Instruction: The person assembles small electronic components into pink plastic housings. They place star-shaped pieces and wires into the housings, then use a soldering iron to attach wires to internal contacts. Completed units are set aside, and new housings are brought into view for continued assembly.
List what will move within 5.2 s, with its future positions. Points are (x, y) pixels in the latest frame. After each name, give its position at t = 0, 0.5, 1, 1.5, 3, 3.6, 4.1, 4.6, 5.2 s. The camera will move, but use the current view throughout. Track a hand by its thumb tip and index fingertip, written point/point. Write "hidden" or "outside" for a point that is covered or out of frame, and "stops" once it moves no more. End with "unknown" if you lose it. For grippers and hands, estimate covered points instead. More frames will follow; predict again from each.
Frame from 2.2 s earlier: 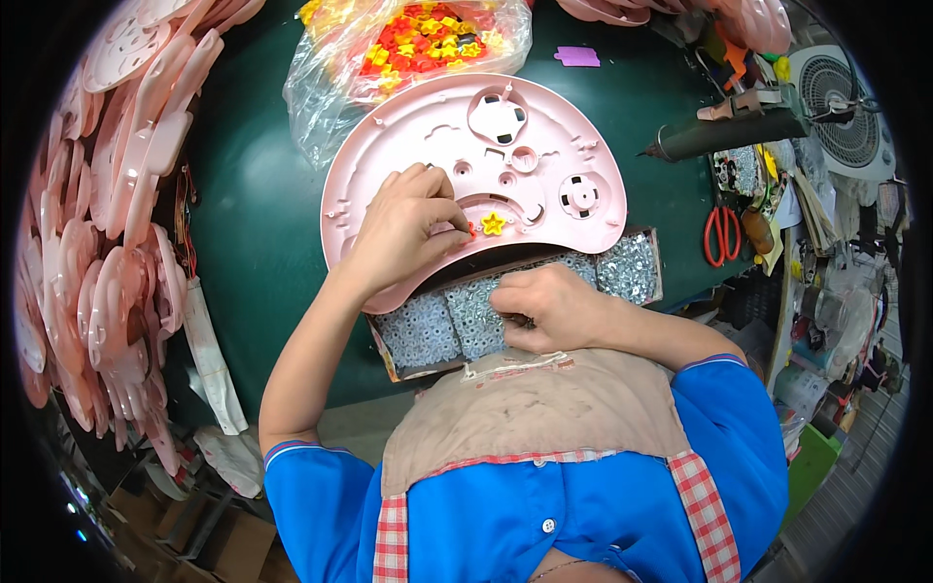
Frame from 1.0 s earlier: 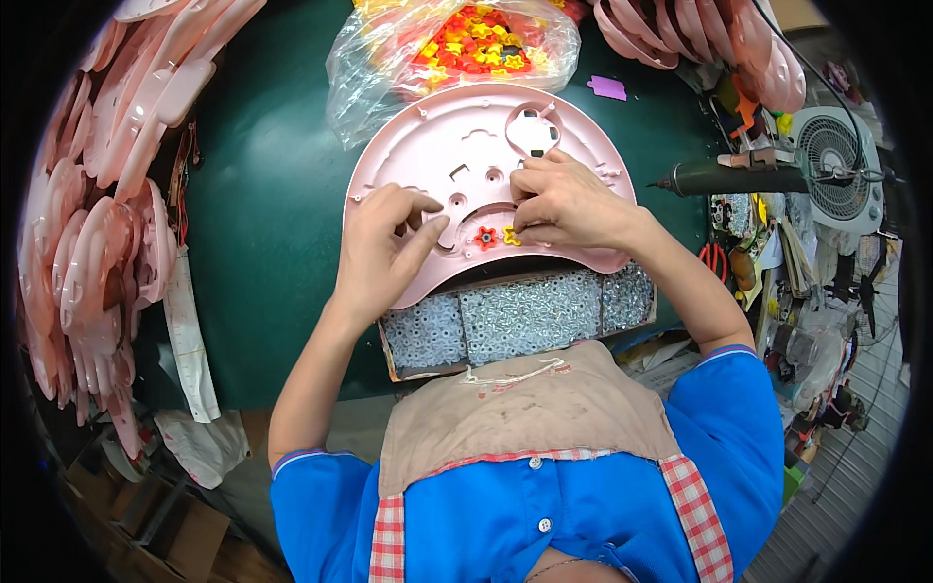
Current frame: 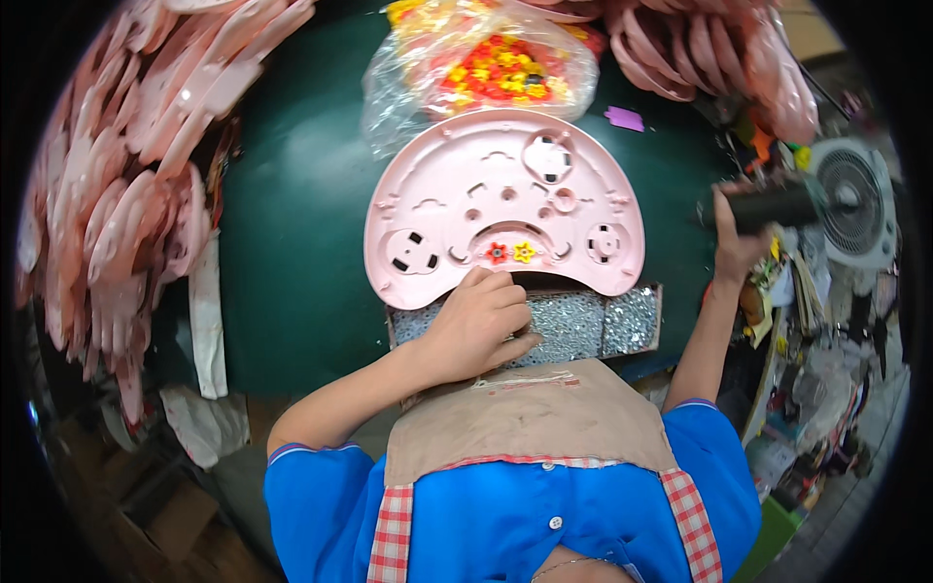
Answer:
dark green electric screwdriver: (765, 207) (718, 320) (656, 308) (668, 285) (708, 303) (686, 301) (656, 287) (660, 337) (710, 343)
orange circuit strip with wires: hidden hidden hidden (268, 177) (55, 284) (520, 251) stops
orange circuit strip with wires: hidden hidden hidden (269, 153) (307, 240) stops
left hand: (530, 344)/(514, 334) (518, 298)/(518, 284) (490, 277)/(474, 241) (327, 213)/(289, 186) (38, 294)/(49, 195) (520, 259)/(517, 243) (514, 261)/(512, 248) (528, 317)/(531, 299) (528, 322)/(532, 307)
right hand: (721, 199)/(741, 179) (652, 349)/(690, 281) (602, 316)/(639, 253) (637, 278)/(670, 220) (663, 288)/(700, 238) (604, 284)/(649, 249) (577, 268)/(611, 233) (579, 338)/(583, 328) (642, 371)/(688, 313)

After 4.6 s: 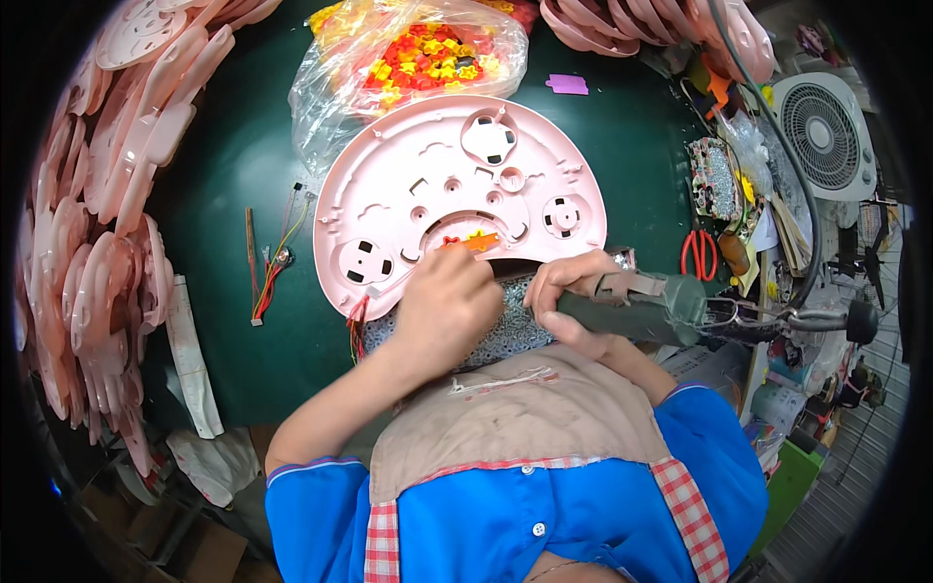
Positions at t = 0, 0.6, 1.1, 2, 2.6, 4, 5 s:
dark green electric screwdriver: (630, 309) (677, 319) (638, 291) (639, 280) (608, 320) (698, 292) (724, 262)
left hand: (495, 305)/(494, 287) (495, 310)/(495, 295) (436, 255)/(430, 243) (456, 275)/(452, 262) (465, 315)/(457, 305) (320, 330)/(318, 314) (518, 223)/(527, 183)
right hand: (547, 320)/(549, 309) (612, 350)/(653, 282) (535, 298)/(552, 243) (566, 294)/(595, 216) (558, 371)/(573, 279) (626, 301)/(648, 245) (675, 275)/(708, 211)

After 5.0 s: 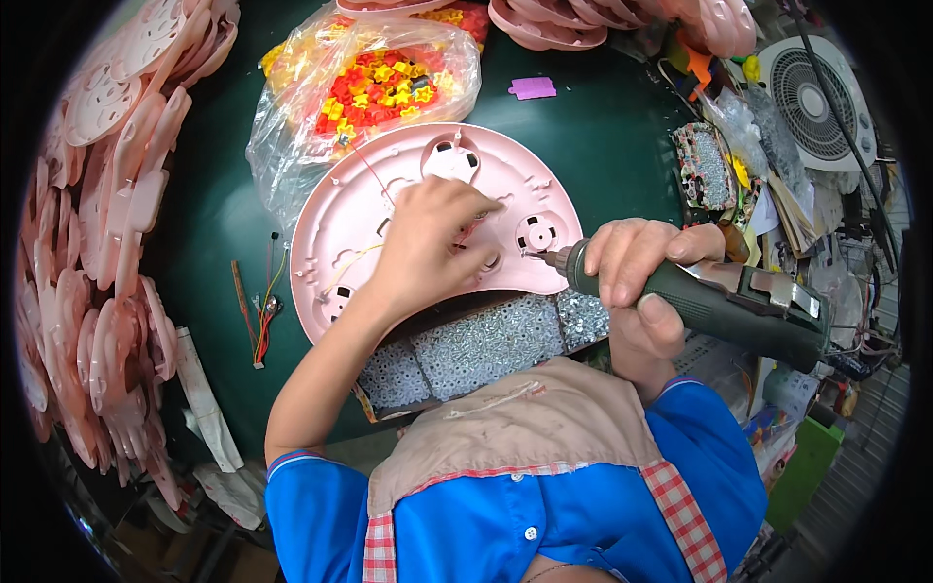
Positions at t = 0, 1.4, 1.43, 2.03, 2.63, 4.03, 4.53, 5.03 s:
dark green electric screwdriver: (697, 299) (605, 196) (605, 198) (694, 321) (743, 341) (567, 207) (663, 202) (663, 132)
orange circuit strip with wires: (449, 268) (448, 269) (448, 269) (432, 279) (432, 279) (444, 270) (439, 274) (433, 277)
left hand: (491, 249)/(495, 207) (486, 257)/(475, 218) (485, 256)/(475, 218) (531, 294)/(529, 279) (555, 301)/(562, 281) (490, 260)/(462, 214) (403, 229)/(419, 203) (425, 262)/(433, 241)
right hand: (640, 316)/(678, 241) (519, 191)/(537, 151) (516, 192)/(532, 152) (621, 309)/(644, 261) (692, 365)/(728, 296) (503, 194)/(527, 142) (597, 167)/(623, 113) (437, 296)/(444, 264)

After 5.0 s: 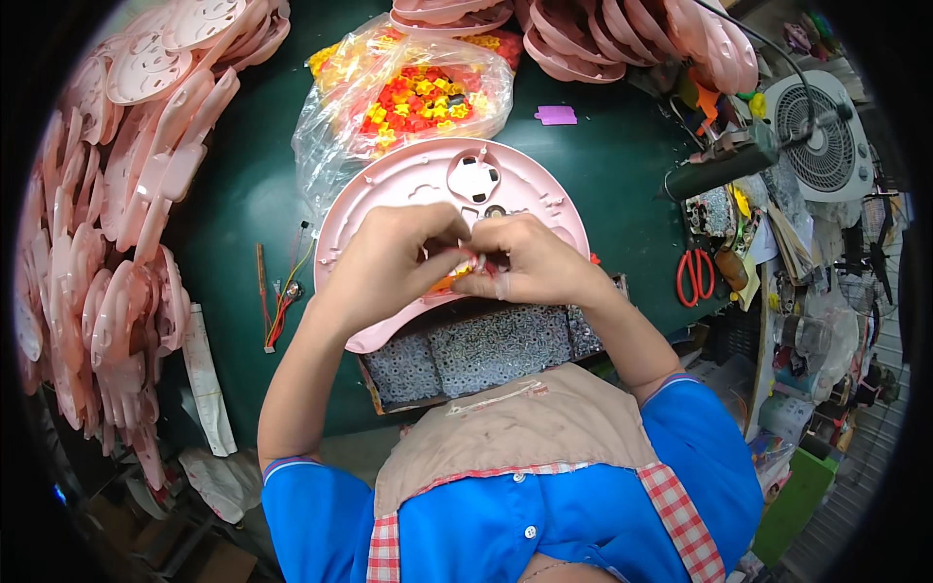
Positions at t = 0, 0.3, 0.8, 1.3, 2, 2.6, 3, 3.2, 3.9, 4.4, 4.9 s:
pink crescent plastic housing: (449, 229) (449, 229) (449, 229) (449, 229) (449, 229) (449, 229) (449, 229) (447, 222) outside outside outside
pink crescent plastic housing: hidden hidden hidden hidden hidden hidden hidden hidden (156, 153) (156, 153) (172, 139)
orange circuit strip with wires: (456, 274) (457, 274) (449, 280) (447, 283) (452, 280) (449, 281) (448, 281) (448, 282) outside outside outside
left hand: (453, 258)/(462, 239) (486, 248)/(490, 237) (398, 325)/(393, 322) (424, 252)/(415, 244) (415, 259)/(413, 253) (411, 270)/(411, 261) (410, 270)/(417, 253) (393, 283)/(398, 254) (247, 292)/(223, 255) (221, 290)/(201, 267) (173, 209)/(159, 205)
right hand: (460, 292)/(467, 264) (470, 272)/(474, 289) (507, 214)/(499, 206) (454, 229)/(452, 224) (518, 239)/(518, 235) (496, 233)/(491, 228) (489, 237)/(488, 230) (498, 253)/(485, 235) outside outside (404, 20)/(397, 22)

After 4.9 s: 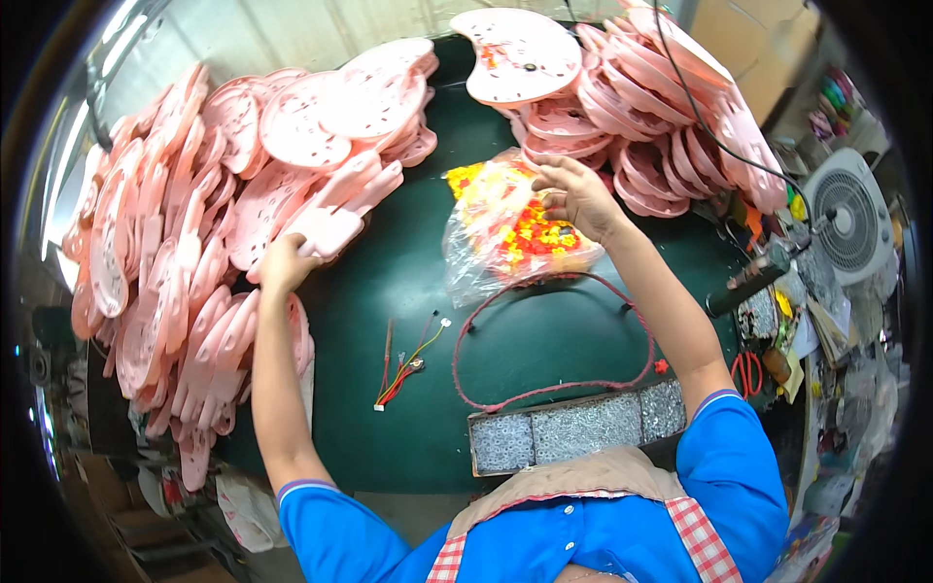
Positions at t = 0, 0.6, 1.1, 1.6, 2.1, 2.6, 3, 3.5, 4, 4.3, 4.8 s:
pink crescent plastic housing: (338, 219) (543, 335) (567, 331) (573, 328) (564, 333) stops
pink crescent plastic housing: (324, 201) (512, 265) (425, 248) (391, 249) stops
left hand: (316, 261)/(302, 253) (494, 385)/(496, 381) (524, 404)/(534, 389) (544, 399)/(540, 390) (536, 360)/(536, 349) (553, 381)/(551, 372) (552, 376)/(533, 352) (542, 435)/(538, 432) (549, 442)/(554, 430) (555, 371)/(558, 363) (558, 375)/(559, 371)
right hand: (544, 165)/(535, 162) (620, 292)/(609, 266) (504, 145)/(491, 159) (559, 226)/(549, 208) (578, 370)/(570, 360) (581, 372)/(581, 363) (567, 435)/(574, 428) (593, 413)/(585, 404) (591, 430)/(580, 424) (593, 368)/(587, 362) (587, 375)/(590, 367)

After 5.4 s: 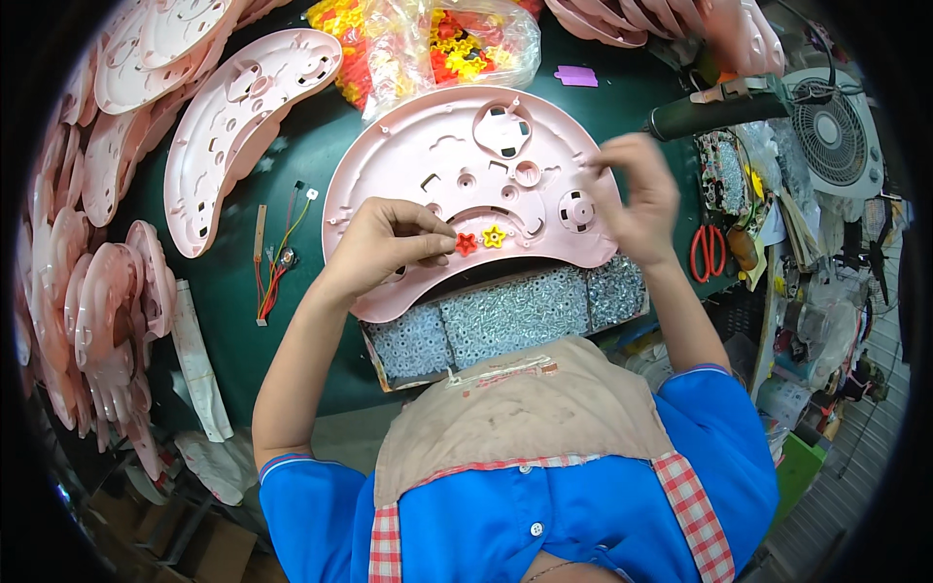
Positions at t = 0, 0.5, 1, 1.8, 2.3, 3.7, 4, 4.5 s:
dark green electric screwdriver: (717, 111) (749, 158) (790, 246) (640, 355) (697, 347) (596, 331) (680, 314) (645, 257)
orange circuit strip with wires: (270, 264) (270, 264) (270, 264) (270, 264) (270, 264) (128, 319) (458, 210) (485, 239)
left hand: (447, 242)/(449, 238) (454, 249)/(457, 239) (446, 250)/(448, 240) (464, 270)/(456, 250) (491, 319)/(489, 312) (137, 323)/(134, 302) (444, 233)/(443, 196) (474, 250)/(476, 231)
right hand: (584, 175)/(592, 157) (677, 157)/(695, 125) (708, 312)/(718, 244) (568, 337)/(593, 292) (616, 363)/(663, 304) (615, 289)/(659, 220) (609, 281)/(663, 230) (563, 252)/(597, 208)

